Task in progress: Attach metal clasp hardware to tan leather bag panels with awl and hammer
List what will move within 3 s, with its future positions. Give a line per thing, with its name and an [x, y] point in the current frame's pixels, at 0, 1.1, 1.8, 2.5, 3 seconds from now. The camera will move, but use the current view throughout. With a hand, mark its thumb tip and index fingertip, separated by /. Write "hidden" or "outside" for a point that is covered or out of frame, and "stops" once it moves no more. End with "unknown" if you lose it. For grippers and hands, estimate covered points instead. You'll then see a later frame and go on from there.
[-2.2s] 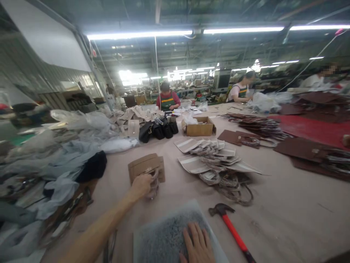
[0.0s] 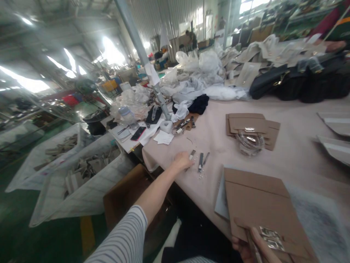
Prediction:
tan leather bag panel with handle: [262, 216] [291, 228] [297, 233] [286, 229] [271, 223]
two-pronged metal punch: [191, 156] [229, 191] [230, 199] [229, 199] [234, 200]
left hand: [196, 159]/[192, 155] [247, 206]/[238, 199] [247, 216]/[236, 206] [246, 218]/[237, 211] [238, 219]/[241, 216]
right hand: [247, 226]/[248, 220] [249, 237]/[245, 231] [255, 248]/[250, 241] [249, 247]/[242, 243] [243, 237]/[237, 237]

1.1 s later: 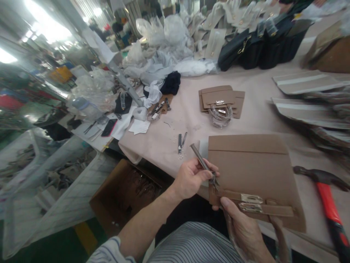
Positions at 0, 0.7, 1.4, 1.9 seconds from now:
tan leather bag panel with handle: [253, 179] [256, 182] [248, 182] [238, 180]
two-pronged metal punch: [202, 163] [202, 171] [201, 171] [207, 170]
left hand: [217, 172]/[211, 168] [215, 182]/[208, 175] [215, 184]/[210, 179] [212, 185]/[214, 181]
right hand: [222, 196]/[219, 192] [225, 204]/[223, 199] [221, 204]/[217, 202] [216, 198]/[213, 199]

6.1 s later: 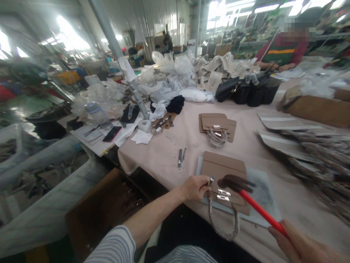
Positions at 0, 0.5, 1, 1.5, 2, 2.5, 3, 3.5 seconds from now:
tan leather bag panel with handle: [225, 180] [225, 180] [224, 180] [225, 179] [228, 183] [223, 181] [219, 179] [213, 175]
two-pronged metal punch: [211, 181] [208, 183] [203, 177] [224, 173] [229, 182] [222, 175] [218, 176] [215, 171]
left hand: [208, 188]/[210, 187] [208, 189]/[211, 186] [208, 184]/[210, 183] [235, 183]/[232, 183] [239, 191]/[237, 190] [234, 186]/[232, 187] [228, 186]/[227, 187] [224, 181]/[224, 181]

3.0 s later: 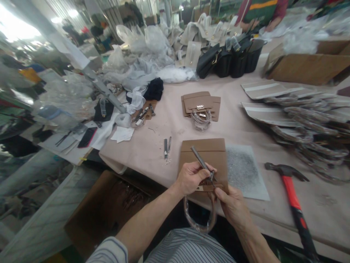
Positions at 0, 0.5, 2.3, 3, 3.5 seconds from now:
tan leather bag panel with handle: [204, 164] [198, 160] [194, 156] stops
red-handled claw hammer: [291, 194] [291, 194] hidden [298, 198] [298, 198]
right hand: [215, 188]/[214, 194] [211, 188]/[206, 181] unknown

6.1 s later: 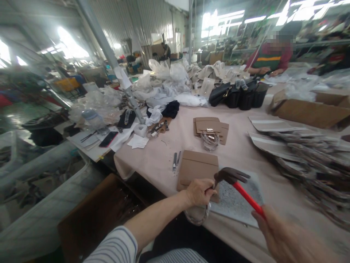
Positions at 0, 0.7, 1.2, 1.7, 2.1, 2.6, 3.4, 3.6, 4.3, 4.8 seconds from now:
tan leather bag panel with handle: [198, 173] [198, 173] [199, 172] [199, 173] [199, 172] [199, 170] [200, 172] [201, 173] [208, 176] [206, 176]
two-pronged metal punch: [212, 187] [216, 183] [216, 183] [171, 153] [167, 154] stops
left hand: [214, 191]/[213, 192] [214, 191]/[217, 187] [216, 191]/[218, 190] [177, 157]/[178, 161] [174, 165]/[175, 165] [189, 184]/[187, 183] [179, 192]/[188, 190] [182, 192]/[191, 189] [178, 168]/[180, 168] [174, 168]/[174, 165]

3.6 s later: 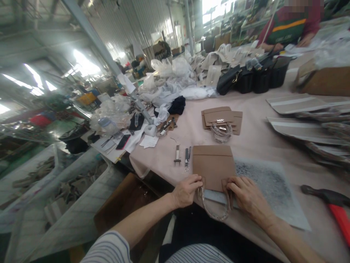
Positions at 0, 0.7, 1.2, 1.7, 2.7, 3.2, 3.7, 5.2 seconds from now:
tan leather bag panel with handle: [214, 167] [221, 171] stops
flat dark metal chisel punch: [186, 156] [186, 156] [186, 156] [185, 155] [209, 176] [209, 175] [209, 174] [214, 178]
left hand: [195, 188]/[203, 185] [189, 164]/[191, 164] [186, 165]/[186, 162] [188, 162]/[187, 162] [213, 179]/[213, 180] [214, 179]/[215, 180] [214, 179]/[215, 180] [218, 182]/[218, 182]
right hand: [233, 188]/[228, 190] [240, 194]/[233, 191] [238, 192]/[232, 190] [237, 191]/[233, 191] [239, 192]/[233, 191] stops

